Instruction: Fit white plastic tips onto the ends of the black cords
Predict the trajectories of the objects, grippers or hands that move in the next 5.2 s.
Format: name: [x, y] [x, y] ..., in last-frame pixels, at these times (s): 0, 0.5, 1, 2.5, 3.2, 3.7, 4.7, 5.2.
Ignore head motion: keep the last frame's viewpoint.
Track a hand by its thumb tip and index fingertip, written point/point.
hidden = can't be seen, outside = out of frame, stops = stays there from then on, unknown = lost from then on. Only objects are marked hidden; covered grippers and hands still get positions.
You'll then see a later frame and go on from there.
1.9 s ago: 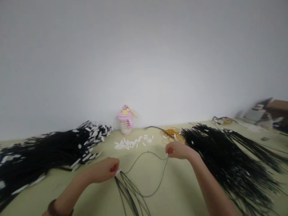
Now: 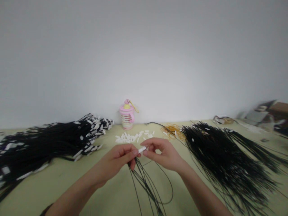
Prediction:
bunch of black cords with white tips: [145, 177] [134, 172] [132, 173] [127, 173] [127, 175] [128, 177] [121, 184] [122, 187]
left hand: [139, 150]/[137, 162] [127, 142]/[129, 152] [125, 142]/[127, 152] [123, 142]/[125, 150] [127, 146]/[123, 158] [127, 142]/[128, 152] [129, 151]/[129, 164] [129, 153]/[131, 166]
right hand: [144, 153]/[141, 147] [150, 149]/[148, 146] [145, 158]/[142, 157] [150, 164]/[146, 153] [145, 167]/[144, 158] [143, 167]/[140, 169] [135, 189]/[148, 193] [139, 178]/[145, 191]

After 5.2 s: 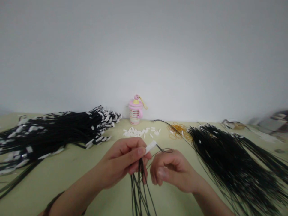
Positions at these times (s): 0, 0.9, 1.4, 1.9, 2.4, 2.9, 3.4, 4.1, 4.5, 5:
bunch of black cords with white tips: [140, 180] [143, 175] [140, 168] [141, 169] [139, 168] [139, 169] [140, 170] [140, 172] [140, 172] [142, 177]
left hand: [147, 148]/[148, 160] [146, 143]/[146, 153] [141, 135]/[144, 141] [141, 137]/[144, 145] [140, 137]/[141, 145] [142, 138]/[142, 147] [143, 141]/[143, 150] [143, 143]/[143, 154] [145, 142]/[145, 153] [149, 150]/[147, 164]
right hand: [156, 174]/[160, 186] [154, 181]/[157, 179] [241, 147]/[237, 145] [208, 139]/[204, 129] [167, 162]/[173, 178] [166, 161]/[171, 175] [162, 159]/[164, 166] [164, 163]/[165, 169] stops

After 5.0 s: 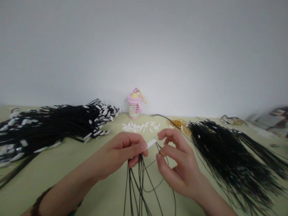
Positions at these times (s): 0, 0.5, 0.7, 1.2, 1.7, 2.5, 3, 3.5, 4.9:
bunch of black cords with white tips: [141, 172] [145, 175] [144, 171] [121, 162] [129, 163] [137, 163] [137, 162] [136, 162] [132, 161]
left hand: [148, 145]/[146, 159] [152, 148]/[150, 161] [147, 140]/[149, 152] [130, 137]/[123, 146] [136, 131]/[137, 139] [141, 129]/[143, 136] [141, 130]/[143, 136] [141, 131]/[143, 138] [138, 129]/[136, 138]
right hand: [162, 157]/[162, 164] [163, 154]/[160, 162] [162, 157]/[160, 165] [159, 157]/[155, 160] [155, 148]/[154, 134] [149, 173]/[143, 169] [148, 171]/[143, 165] [238, 127]/[233, 125] [170, 155]/[173, 167]

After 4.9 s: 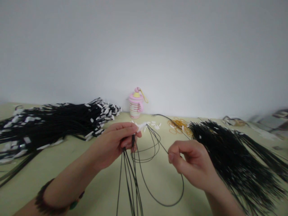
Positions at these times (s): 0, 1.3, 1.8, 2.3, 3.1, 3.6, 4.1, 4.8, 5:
bunch of black cords with white tips: [134, 160] [144, 172] [141, 166] [126, 153] [128, 155] [133, 158] [135, 159] [144, 169] [144, 169]
left hand: [140, 128]/[138, 137] [153, 143]/[150, 157] [147, 138]/[147, 148] [127, 120]/[119, 133] [137, 125]/[133, 132] [140, 128]/[140, 135] [142, 129]/[144, 136] [151, 138]/[151, 150] [151, 140]/[151, 152]
right hand: [172, 155]/[175, 166] [164, 152]/[163, 159] [164, 150]/[163, 154] [159, 155]/[160, 162] [164, 147]/[168, 147] [151, 163]/[149, 165] [145, 171]/[138, 171] [148, 161]/[146, 173] [149, 161]/[146, 176]

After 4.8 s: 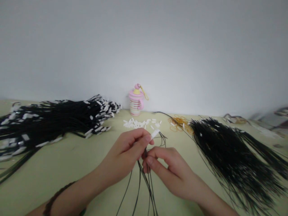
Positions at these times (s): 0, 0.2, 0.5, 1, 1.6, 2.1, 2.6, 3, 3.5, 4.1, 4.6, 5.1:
bunch of black cords with white tips: [145, 168] [145, 168] [145, 168] [144, 169] [141, 164] [142, 162] [141, 161] [140, 161] stops
left hand: [152, 137]/[152, 149] [152, 138]/[152, 150] [153, 139]/[151, 154] [151, 137]/[154, 147] [149, 133]/[151, 140] [147, 131]/[149, 140] [146, 129]/[148, 139] [145, 128]/[147, 137] [144, 127]/[147, 137] [144, 128]/[147, 137] [145, 129]/[147, 137] [146, 126]/[147, 136]
right hand: [149, 160]/[147, 173] [150, 160]/[147, 175] [150, 159]/[147, 175] [148, 166]/[149, 176] [163, 163]/[160, 163] [213, 149]/[209, 145] [245, 117]/[246, 120] [269, 121]/[253, 117] [207, 139]/[203, 128] [179, 150]/[179, 159] [162, 155]/[160, 160] [165, 148]/[160, 147]

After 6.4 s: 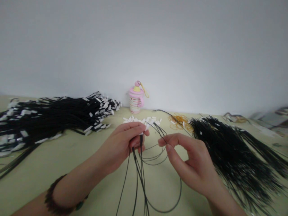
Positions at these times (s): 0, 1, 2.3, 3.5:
right hand: [168, 148]/[164, 150] [168, 150]/[168, 155] [164, 159]/[165, 164] [168, 169]/[170, 173]

